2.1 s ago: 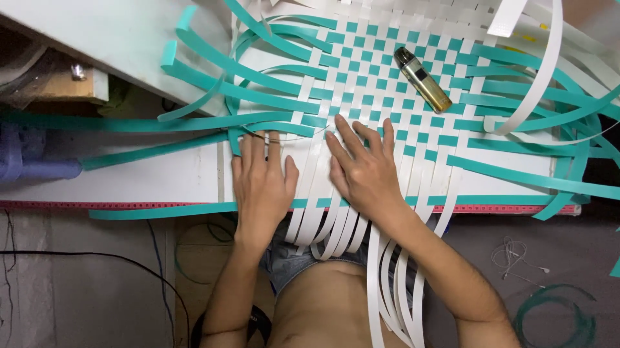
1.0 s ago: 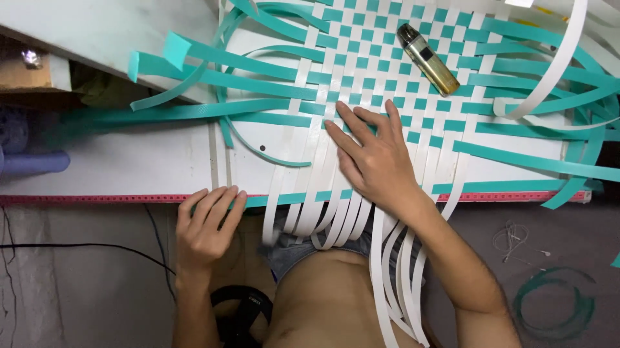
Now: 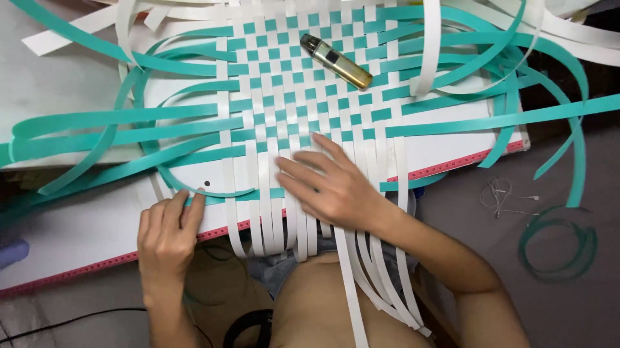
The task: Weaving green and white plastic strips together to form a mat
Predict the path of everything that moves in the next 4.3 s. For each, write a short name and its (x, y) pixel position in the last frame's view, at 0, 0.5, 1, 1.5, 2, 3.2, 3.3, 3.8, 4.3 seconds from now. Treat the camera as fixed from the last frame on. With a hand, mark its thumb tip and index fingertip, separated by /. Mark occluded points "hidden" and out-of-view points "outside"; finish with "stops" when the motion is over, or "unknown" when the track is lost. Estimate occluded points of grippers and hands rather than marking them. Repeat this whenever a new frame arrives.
green plastic strip: (300, 191) (308, 189) (317, 183) (316, 159) (316, 158) (313, 150) stops
left hand: (190, 200)/(200, 196) (192, 194)/(210, 189) (163, 191)/(195, 186) (162, 168)/(164, 171) (163, 192)/(168, 178) (215, 219)/(223, 204) (277, 215)/(282, 194) (301, 191)/(295, 164) (298, 188)/(290, 159)
right hand: (292, 187)/(281, 174) (410, 192)/(424, 178) (481, 160)/(449, 166) (486, 132)/(441, 110) (396, 166)/(389, 154) (340, 161)/(328, 148) (338, 160)/(328, 149) (334, 161)/(330, 151) (334, 163)/(327, 151)

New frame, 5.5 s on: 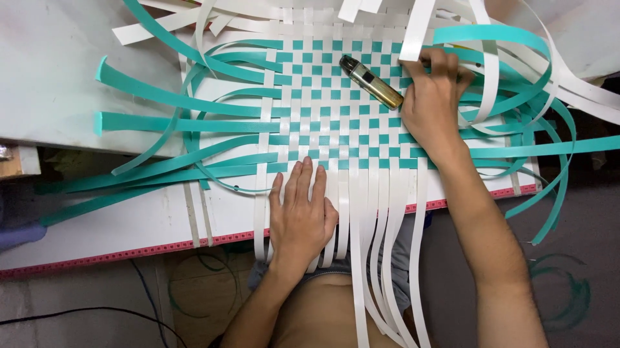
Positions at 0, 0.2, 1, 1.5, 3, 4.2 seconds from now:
right hand: (420, 89)/(401, 61) (421, 91)/(398, 62) (423, 99)/(401, 77) (422, 105)/(398, 85) (427, 112)/(397, 128) (423, 127)/(399, 147)

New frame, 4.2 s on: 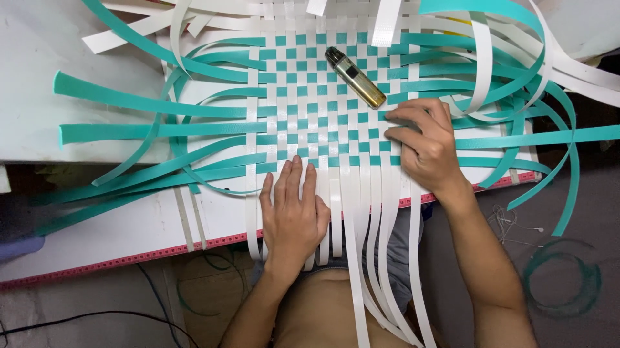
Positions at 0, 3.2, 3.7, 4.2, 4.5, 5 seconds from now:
green plastic strip: (564, 278) (509, 256) (542, 265) (582, 296) (525, 224) (584, 262)
right hand: (410, 120)/(387, 141) (467, 249)/(481, 248) (529, 271)/(543, 266) outside/(617, 295) (524, 222)/(515, 222) (550, 243)/(562, 270)

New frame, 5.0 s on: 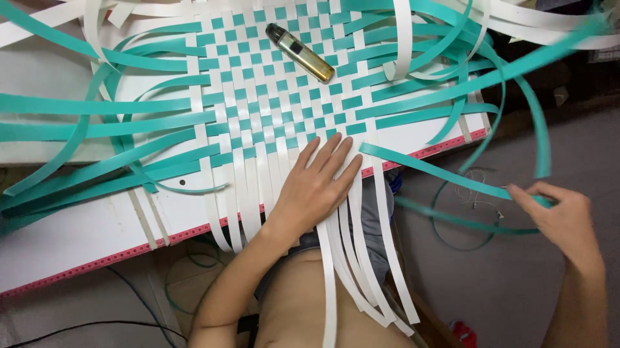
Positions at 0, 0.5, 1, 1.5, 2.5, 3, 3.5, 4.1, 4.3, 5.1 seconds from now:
green plastic strip: (542, 201) (542, 186) (504, 206) (505, 208) (489, 186) (469, 177) (448, 176) (460, 172) (446, 180) (439, 197)
left hand: (354, 175)/(360, 156) (352, 175)/(360, 158) (355, 175)/(368, 153) (345, 165)/(347, 160) (344, 163)/(347, 161) (345, 165)/(348, 160) (343, 162)/(347, 159) (347, 165)/(347, 163) (347, 163)/(351, 164) (345, 167)/(352, 162)
right hand: (511, 189)/(524, 211) (519, 180)/(520, 192) (485, 211)/(482, 219) (503, 205)/(487, 219) (480, 180)/(500, 202) (457, 171)/(473, 194) (438, 175)/(457, 189) (456, 175)/(468, 184) (440, 181)/(462, 186) (425, 195)/(426, 205)

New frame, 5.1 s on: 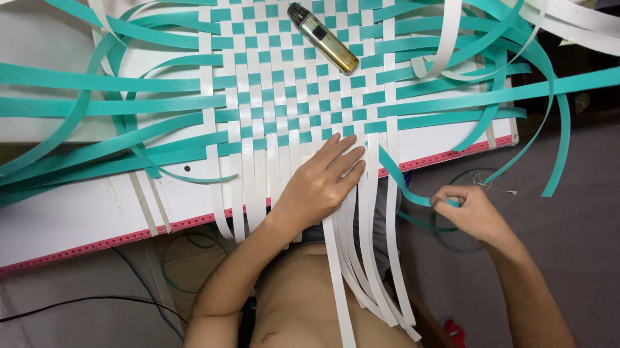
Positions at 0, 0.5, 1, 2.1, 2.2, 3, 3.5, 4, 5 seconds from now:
green plastic strip: (450, 205) (463, 229) (506, 230) (504, 212) (508, 215) (497, 241) (496, 240) (484, 221) (478, 223)
left hand: (358, 168)/(366, 163) (358, 168)/(362, 165) (359, 169)/(365, 165) (351, 163)/(345, 172) (345, 173)/(345, 177) (345, 192)/(340, 198) (347, 201)/(355, 191) (330, 193)/(332, 193) (322, 205)/(321, 206)
right hand: (436, 201)/(435, 211) (448, 218)/(439, 208) (467, 207)/(489, 255) (434, 186)/(467, 223) (436, 191)/(475, 231) (439, 230)/(482, 252) (440, 229)/(477, 256) (414, 210)/(444, 234) (406, 214)/(441, 236)

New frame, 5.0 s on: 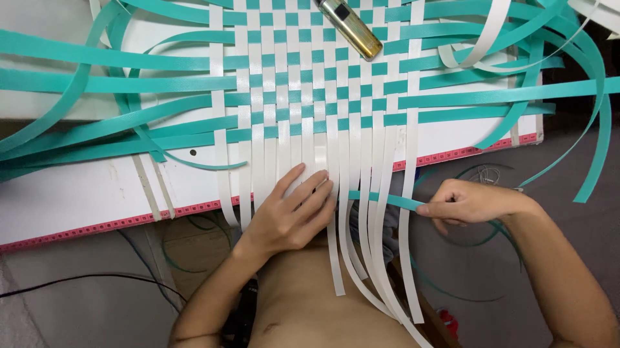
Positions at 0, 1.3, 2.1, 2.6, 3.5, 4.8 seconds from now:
green plastic strip: (492, 224) (467, 216) (462, 223) (456, 230) (453, 227) (449, 229)
left hand: (333, 198)/(332, 200) (303, 205)/(307, 199) (282, 204)/(290, 203) (285, 202)/(289, 201) (283, 209)/(288, 206) (249, 208)/(255, 205)
right hand: (416, 211)/(452, 235) (392, 197)/(418, 224) (384, 208)/(413, 233) (375, 210)/(416, 243) (378, 208)/(411, 221) (412, 223)/(428, 254)

